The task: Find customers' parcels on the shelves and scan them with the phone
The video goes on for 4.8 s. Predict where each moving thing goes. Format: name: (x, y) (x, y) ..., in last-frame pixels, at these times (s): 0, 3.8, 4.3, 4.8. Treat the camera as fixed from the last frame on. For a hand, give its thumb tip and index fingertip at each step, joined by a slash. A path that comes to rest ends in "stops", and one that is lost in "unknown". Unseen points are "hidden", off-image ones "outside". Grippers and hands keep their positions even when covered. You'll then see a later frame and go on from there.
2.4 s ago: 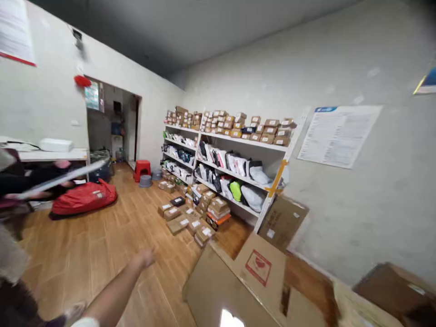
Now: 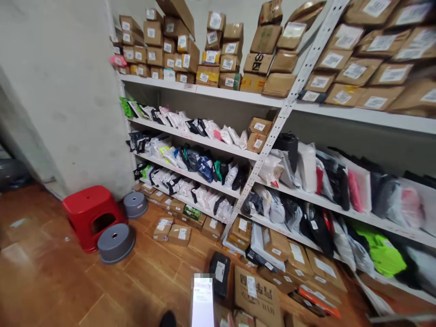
smartphone: hidden (182, 177) (174, 179) (171, 180)
green leaf-patterned box: (193, 216) (200, 203) (198, 201) (195, 200)

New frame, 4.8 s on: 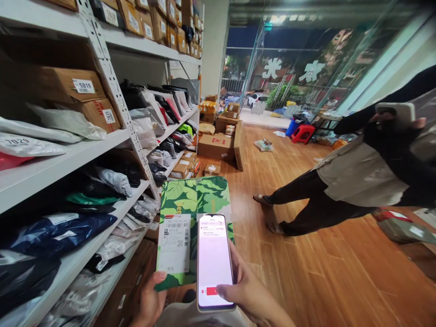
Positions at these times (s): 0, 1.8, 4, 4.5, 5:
smartphone: (215, 262) (213, 270) (307, 264) (389, 250) (355, 213)
green leaf-patterned box: (191, 229) hidden (274, 201) (325, 185) (337, 140)
right hand: (217, 295)/(214, 233) (218, 308)/(210, 243) (327, 240)/(307, 238) (402, 230)/(364, 228) (377, 204)/(356, 204)

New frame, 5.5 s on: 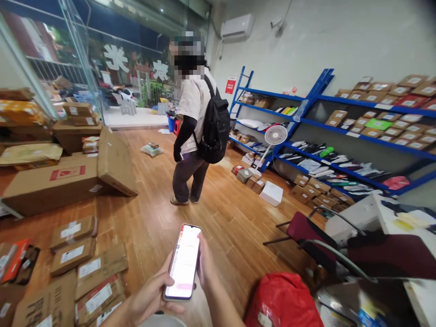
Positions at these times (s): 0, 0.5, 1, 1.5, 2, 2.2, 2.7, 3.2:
smartphone: (184, 262) (165, 251) (171, 241) (173, 244) (171, 247) (170, 249) (168, 251) (168, 252)
left hand: (174, 279)/(170, 250) (151, 279)/(157, 242) (162, 269)/(158, 235) (169, 269)/(159, 237) (166, 270)/(160, 238) (165, 266)/(157, 240) (165, 263)/(153, 241) (164, 274)/(152, 243)
right hand: (199, 231)/(186, 240) (175, 237)/(168, 238) (181, 224)/(175, 227) (182, 243)/(175, 235) (179, 260)/(173, 239) (175, 268)/(171, 239) (173, 265)/(169, 241) (169, 249)/(168, 242)

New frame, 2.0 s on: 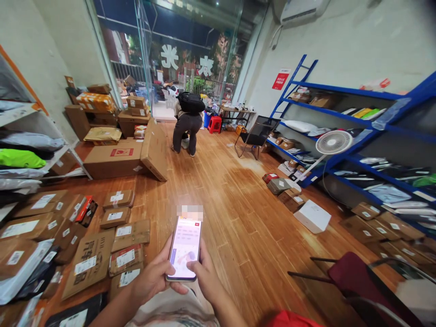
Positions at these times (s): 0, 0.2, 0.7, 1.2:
right hand: (190, 266)/(188, 240) (185, 272)/(187, 238) (184, 268)/(184, 241) (183, 250)/(183, 241)

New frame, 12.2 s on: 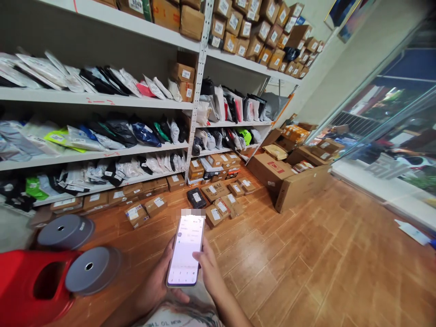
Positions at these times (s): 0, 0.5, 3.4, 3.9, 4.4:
smartphone: (187, 250) (186, 251) (179, 136) (186, 128) (191, 121)
left hand: (176, 249)/(179, 236) (175, 260)/(170, 236) unknown
right hand: (194, 254)/(191, 234) (191, 255)/(188, 239) (185, 130)/(181, 134) unknown

